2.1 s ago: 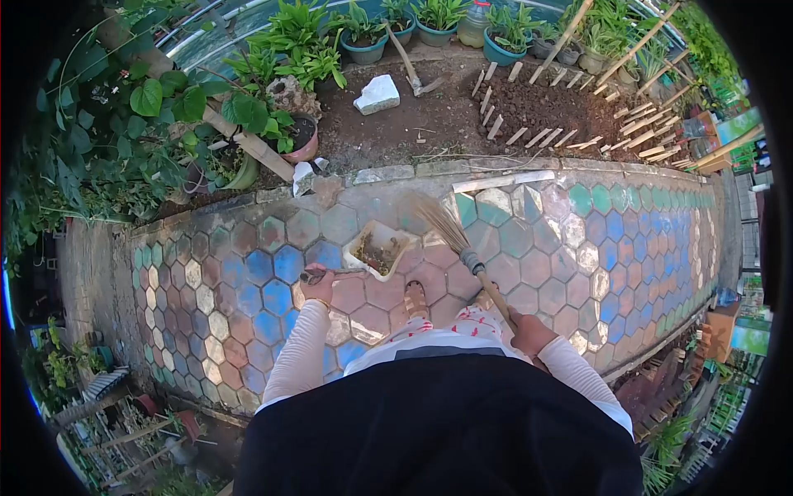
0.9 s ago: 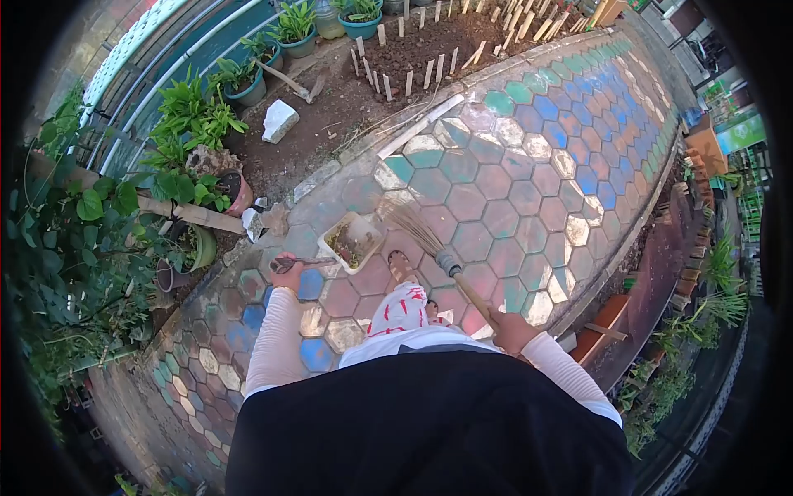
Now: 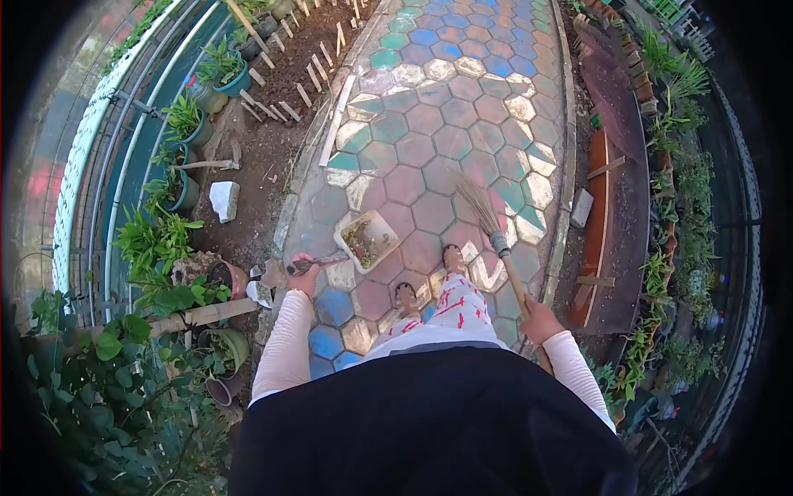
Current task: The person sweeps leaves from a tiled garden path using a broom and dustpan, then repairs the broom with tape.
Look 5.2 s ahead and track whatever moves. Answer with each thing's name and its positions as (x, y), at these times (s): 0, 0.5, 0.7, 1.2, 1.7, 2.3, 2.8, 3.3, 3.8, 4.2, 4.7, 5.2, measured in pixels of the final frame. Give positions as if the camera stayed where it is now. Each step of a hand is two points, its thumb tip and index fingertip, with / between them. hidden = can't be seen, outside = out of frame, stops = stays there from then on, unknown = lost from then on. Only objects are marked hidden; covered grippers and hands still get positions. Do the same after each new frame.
stick broom with wooden handle: (499, 244) (464, 292) (437, 286) (541, 239) (549, 102) (502, 6) outside outside outside outside stops
white long-handled dustpan: (365, 242) (388, 249) (385, 250) (404, 206) (432, 96) (425, 14) outside outside stops
left hand: (315, 265)/(309, 261) (338, 259)/(332, 253) (335, 258)/(330, 252) (337, 213)/(329, 207) (371, 95)/(363, 94) (382, 14)/(374, 15) outside outside stops
right hand: (526, 324)/(527, 297) (491, 359)/(491, 339) (478, 357)/(475, 334) (536, 308)/(545, 294) (565, 149)/(569, 152) (521, 29)/(523, 33) outside outside outside outside outside outside

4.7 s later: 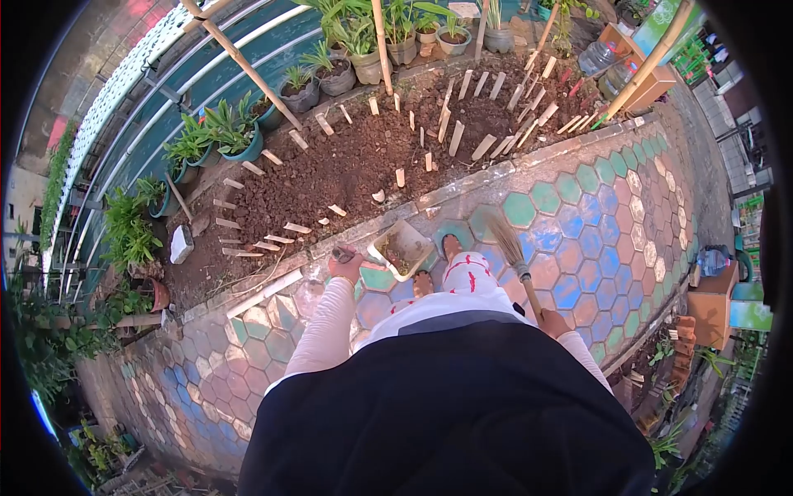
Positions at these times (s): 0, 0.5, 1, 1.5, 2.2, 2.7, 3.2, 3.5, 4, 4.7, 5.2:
stick broom with wooden handle: (523, 272) (523, 269) (538, 287) (538, 305) (588, 269) (613, 244) (609, 247) (611, 240) (592, 252) (597, 248) (617, 228)
white long-handled dustpan: (400, 250) (397, 253) (410, 247) (425, 247) (489, 212) (483, 212) (478, 213) (483, 208) (467, 215) (472, 213) (525, 197)
left hand: (360, 255)/(352, 250) (355, 258)/(348, 252) (368, 249)/(360, 242) (371, 237)/(364, 233) (425, 214)/(418, 207) (426, 220)/(419, 219) (420, 227)/(412, 225) (433, 224)/(427, 222) (420, 231)/(413, 230) (432, 228)/(423, 225) (481, 189)/(474, 192)
right hand: (539, 328)/(541, 316) (535, 326)/(540, 315) (536, 347)/(540, 342) (530, 358)/(533, 356) (585, 333)/(588, 323) (620, 296)/(619, 291) (616, 294)/(617, 291) (624, 291)/(623, 285) (597, 302)/(599, 298) (601, 293)/(601, 293) (629, 280)/(626, 274)

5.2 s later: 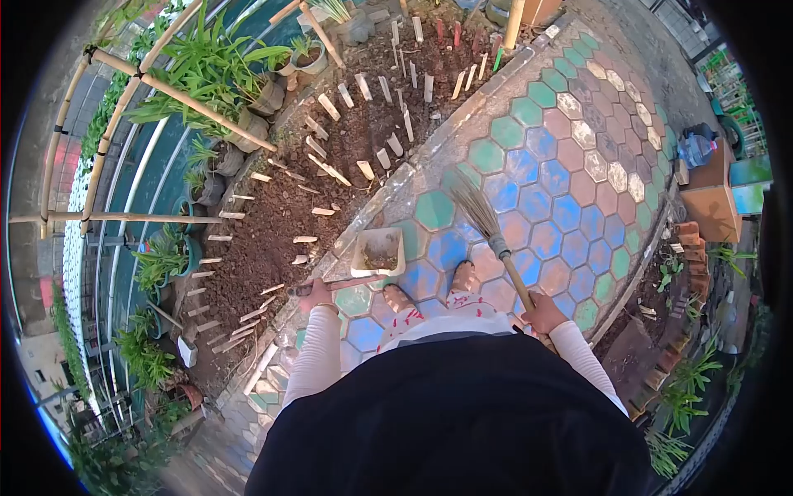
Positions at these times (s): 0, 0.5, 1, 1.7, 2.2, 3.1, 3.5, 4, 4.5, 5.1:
stick broom with wooden handle: (499, 247) (517, 218) (488, 211) (476, 234) (470, 234) (460, 232) (479, 223) (470, 219) (504, 212) (608, 244)
white long-handled dustpan: (377, 253) (395, 238) (378, 246) (345, 272) (340, 290) (341, 286) (363, 258) (375, 246) (384, 241) (518, 174)
left hand: (318, 279)/(316, 282) (334, 257)/(332, 266) (333, 291)/(329, 293) (315, 302)/(306, 303) (308, 303)/(303, 304) (307, 320)/(298, 318) (314, 291)/(306, 289) (310, 273)/(303, 271) (313, 272)/(304, 269) (448, 162)/(444, 150)
right hand: (524, 317)/(527, 302) (555, 286)/(552, 265) (548, 268)/(541, 242) (510, 277)/(514, 270) (503, 275)/(508, 269) (501, 286)/(504, 271) (531, 287)/(528, 265) (508, 260)/(504, 250) (535, 289)/(532, 267) (589, 290)/(592, 282)

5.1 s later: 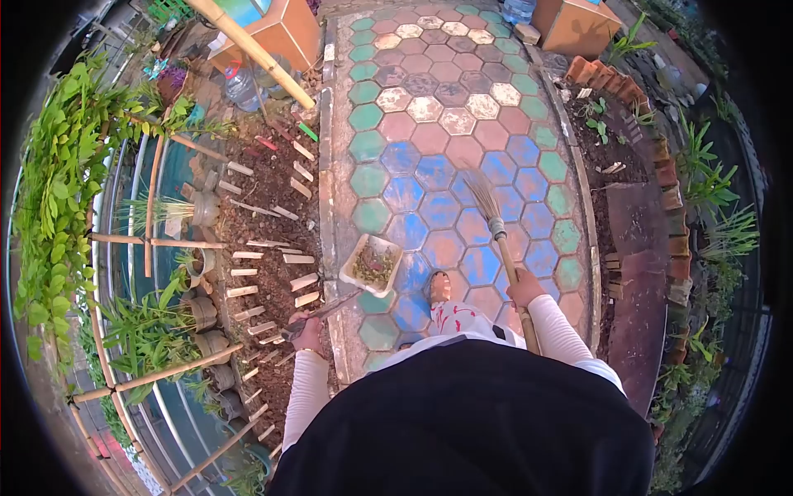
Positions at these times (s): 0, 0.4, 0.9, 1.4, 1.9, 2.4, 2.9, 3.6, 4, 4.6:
stick broom with wooden handle: (498, 231) (587, 327) (576, 257) (606, 321) (606, 245) (610, 235) (599, 162) (569, 128) (600, 149) (585, 118)
white long-handled dustpan: (370, 265) (461, 191) (535, 160) (559, 142) (582, 133) (594, 124) (580, 100) (567, 89) (570, 85) (563, 73)
left hand: (314, 320)/(303, 316) (385, 194)/(377, 185) (480, 112)/(478, 103) (520, 83)/(521, 75) (555, 73)/(557, 68) (572, 71)/(574, 65) (564, 59)/(567, 55) (549, 53)/(553, 49) (552, 48)/(555, 43) (546, 32)/(549, 28)
right hand: (512, 291)/(513, 274) (563, 350)/(563, 352) (551, 290)/(552, 290) (584, 317)/(583, 320) (582, 263)/(586, 269) (583, 237)/(583, 244) (575, 161)/(577, 170) (544, 125)/(548, 137) (577, 146)/(579, 157) (563, 117)/(567, 126)

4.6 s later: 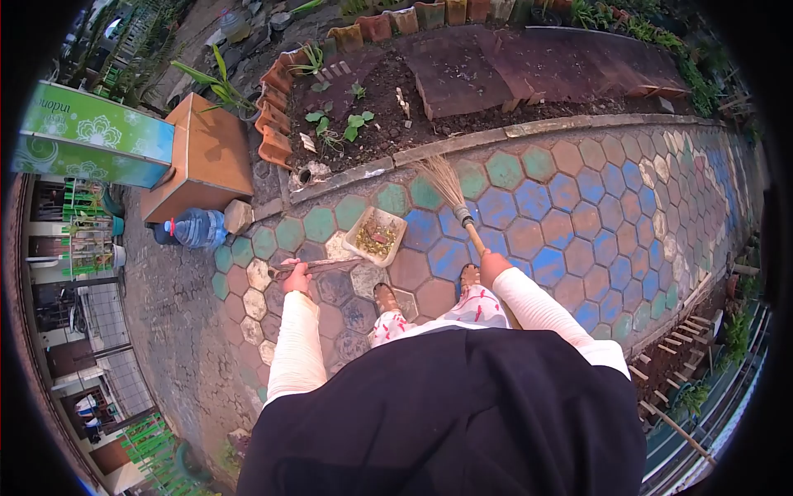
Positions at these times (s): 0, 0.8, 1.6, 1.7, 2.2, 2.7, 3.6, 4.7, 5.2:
stick broom with wooden handle: (465, 218) (392, 285) (412, 289) (390, 301) (420, 320) (406, 332) (311, 295) (225, 311) (197, 286)
white long-handled dustpan: (375, 237) (318, 252) (317, 261) (316, 264) (318, 291) (320, 306) (243, 307) (208, 318) (192, 311)
left hand: (305, 265)/(294, 260) (274, 265)/(266, 259) (276, 273)/(268, 266) (276, 274)/(268, 268) (271, 299)/(264, 293) (260, 318)/(254, 315) (209, 332)/(203, 329) (194, 347)/(191, 348) (187, 342)/(185, 346)
right hand: (491, 269)/(492, 256) (424, 359)/(429, 332) (417, 355)/(425, 336) (408, 360)/(414, 342) (430, 379)/(437, 365) (427, 398)/(435, 372) (322, 349)/(329, 331) (248, 351)/(252, 337) (213, 305)/(217, 297)

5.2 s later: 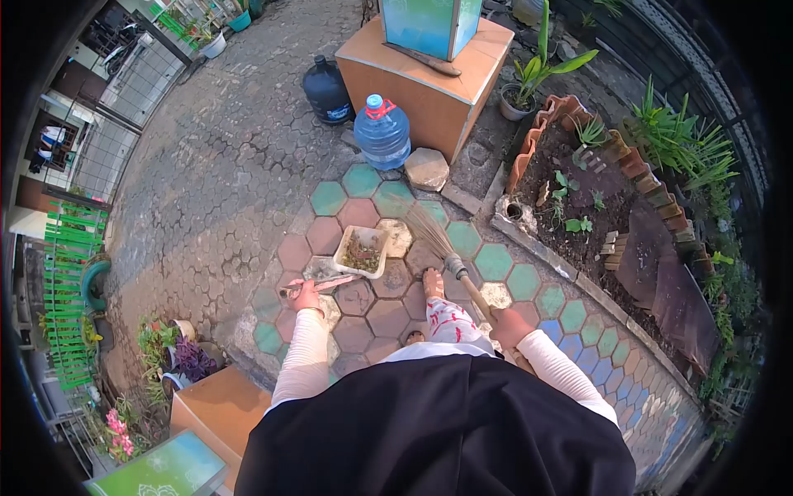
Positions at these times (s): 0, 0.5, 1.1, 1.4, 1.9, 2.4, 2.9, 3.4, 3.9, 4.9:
stick broom with wooden handle: (456, 268) (408, 199) (294, 172) (244, 232) (234, 140) (211, 144) (208, 182) (195, 182) (147, 173) (141, 188)
white long-handled dustpan: (361, 252) (328, 231) (222, 250) (207, 263) (204, 247) (196, 231) (193, 228) (183, 237) (164, 242) (151, 239)
left hand: (310, 279)/(301, 280) (278, 276)/(269, 278) (209, 291)/(202, 295) (201, 285)/(195, 287) (197, 292)/(193, 296) (191, 276)/(188, 281) (187, 264)/(183, 269) (179, 265)/(176, 270) (166, 271)/(164, 276) (153, 258)/(152, 263)
right hand: (490, 331)/(489, 319) (459, 248)/(458, 238) (321, 209)/(327, 198) (273, 241)/(278, 232) (254, 153)/(257, 148) (235, 131)/(236, 131) (228, 151)/(230, 156) (211, 164)/(214, 164) (161, 163)/(162, 161) (151, 173)/(152, 173)

